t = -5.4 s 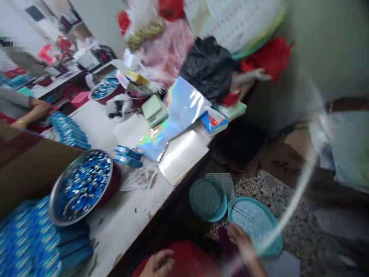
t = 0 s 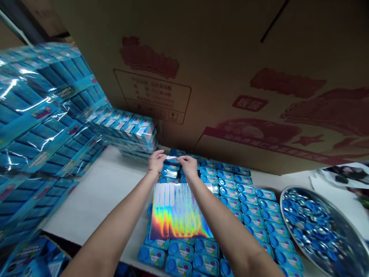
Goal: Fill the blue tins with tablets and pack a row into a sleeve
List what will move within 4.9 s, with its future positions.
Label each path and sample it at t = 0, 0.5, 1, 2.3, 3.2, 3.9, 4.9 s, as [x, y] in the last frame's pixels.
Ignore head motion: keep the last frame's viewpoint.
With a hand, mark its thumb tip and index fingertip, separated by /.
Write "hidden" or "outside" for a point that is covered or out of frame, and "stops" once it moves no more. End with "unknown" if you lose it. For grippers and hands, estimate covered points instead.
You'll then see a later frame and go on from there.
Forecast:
holographic sticker sheet: [182, 211] [182, 211] [182, 211] [182, 211] [182, 211] [179, 222] [181, 223]
holographic sticker strip: [172, 158] [174, 150] [175, 151] hidden hidden hidden hidden
holographic sticker strip: hidden hidden hidden [175, 175] [171, 152] hidden hidden
left hand: [167, 155]/[165, 151] [167, 149]/[166, 145] [169, 152]/[169, 149] [165, 172]/[170, 172] [167, 156]/[166, 152] [173, 187]/[170, 187] [171, 188]/[170, 189]
right hand: [179, 158]/[178, 158] [182, 152]/[179, 151] [186, 152]/[184, 151] [187, 173]/[186, 173] [180, 158]/[180, 158] [182, 196]/[180, 188] [185, 200]/[182, 203]

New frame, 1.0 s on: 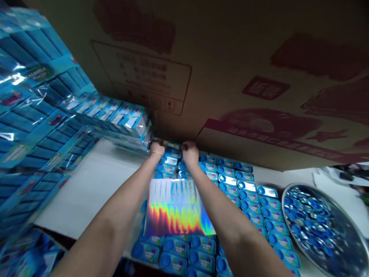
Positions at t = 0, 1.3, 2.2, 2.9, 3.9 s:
holographic sticker sheet: [178, 208] [178, 208] [178, 208] [174, 222] [176, 224]
holographic sticker strip: hidden [171, 173] [168, 146] hidden hidden
left hand: [165, 146]/[166, 143] [160, 169]/[165, 168] [164, 151]/[162, 146] [168, 185]/[166, 184] [167, 186]/[165, 186]
right hand: [184, 147]/[182, 146] [184, 170]/[182, 171] [177, 154]/[177, 153] [179, 194]/[176, 185] [181, 200]/[178, 202]

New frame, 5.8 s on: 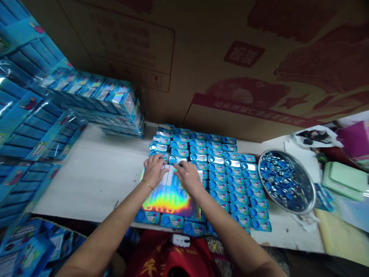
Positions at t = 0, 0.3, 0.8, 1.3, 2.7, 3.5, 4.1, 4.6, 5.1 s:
holographic sticker sheet: [170, 192] [171, 194] [174, 200] [167, 197] [171, 196] [173, 198] [165, 196] stops
holographic sticker strip: hidden hidden hidden hidden hidden [175, 172] [151, 158] [149, 156] [153, 155]
left hand: [169, 170]/[166, 166] [167, 169]/[163, 171] [168, 170]/[165, 170] [152, 156]/[151, 156] [173, 175]/[171, 172] [164, 170]/[168, 166] [146, 160]/[142, 152] [138, 151]/[140, 152] [148, 153]/[144, 149]
right hand: [176, 172]/[175, 163] [178, 178]/[172, 172] [181, 170]/[180, 173] [166, 160]/[167, 162] [182, 174]/[179, 168] [181, 168]/[180, 171] [158, 157]/[158, 160] [157, 154]/[157, 157] [161, 156]/[161, 158]

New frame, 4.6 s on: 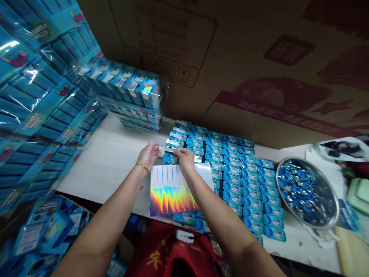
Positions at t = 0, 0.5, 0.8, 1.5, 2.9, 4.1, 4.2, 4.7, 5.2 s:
holographic sticker sheet: [180, 189] [180, 189] [180, 189] [182, 191] [181, 204] [184, 206] [183, 206] [189, 212] [189, 212]
left hand: [157, 144]/[158, 144] [165, 147]/[160, 142] [164, 146]/[162, 144] [188, 169]/[185, 166] [166, 163]/[162, 157] [189, 183]/[186, 179] [189, 181]/[187, 181] [193, 185]/[191, 187] [182, 183]/[189, 182]
right hand: [175, 148]/[174, 151] [178, 150]/[176, 152] [179, 157]/[175, 151] [199, 171]/[194, 164] [180, 164]/[179, 165] [206, 177]/[200, 170] [205, 180]/[199, 173] [203, 193]/[197, 189] [214, 189]/[210, 190]

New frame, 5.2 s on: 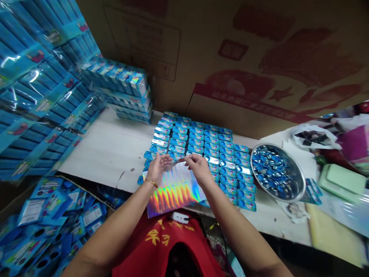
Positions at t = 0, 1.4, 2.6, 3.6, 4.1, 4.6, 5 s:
holographic sticker sheet: [174, 189] [174, 189] [176, 188] [172, 187] [172, 187] [178, 182] [190, 179]
holographic sticker strip: [178, 161] [155, 148] hidden hidden hidden hidden hidden
left hand: [162, 154]/[170, 156] [149, 147]/[150, 150] [182, 165]/[180, 165] [146, 154]/[143, 149] [145, 153]/[144, 149] [172, 168]/[171, 160] [189, 162]/[187, 157]
right hand: [186, 156]/[184, 159] [162, 155]/[158, 149] [195, 171]/[191, 166] [156, 156]/[157, 159] [157, 155]/[158, 155] [192, 156]/[187, 153] [199, 153]/[195, 147]

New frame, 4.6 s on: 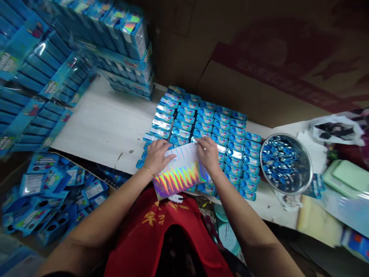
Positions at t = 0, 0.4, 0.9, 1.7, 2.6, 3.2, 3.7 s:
holographic sticker sheet: [180, 170] [194, 167] [199, 169] [194, 173] [194, 173] [194, 175] [214, 177]
holographic sticker strip: hidden hidden hidden [179, 154] [149, 147] hidden hidden
left hand: [174, 155]/[173, 146] [193, 149]/[191, 143] [200, 144]/[196, 143] [170, 154]/[172, 148] [142, 149]/[143, 143] [168, 177]/[166, 171] [180, 174]/[168, 154]
right hand: [198, 143]/[193, 139] [206, 139]/[201, 132] [211, 141]/[206, 139] [188, 153]/[187, 155] [157, 151]/[156, 148] [212, 154]/[216, 143] [239, 162]/[239, 163]

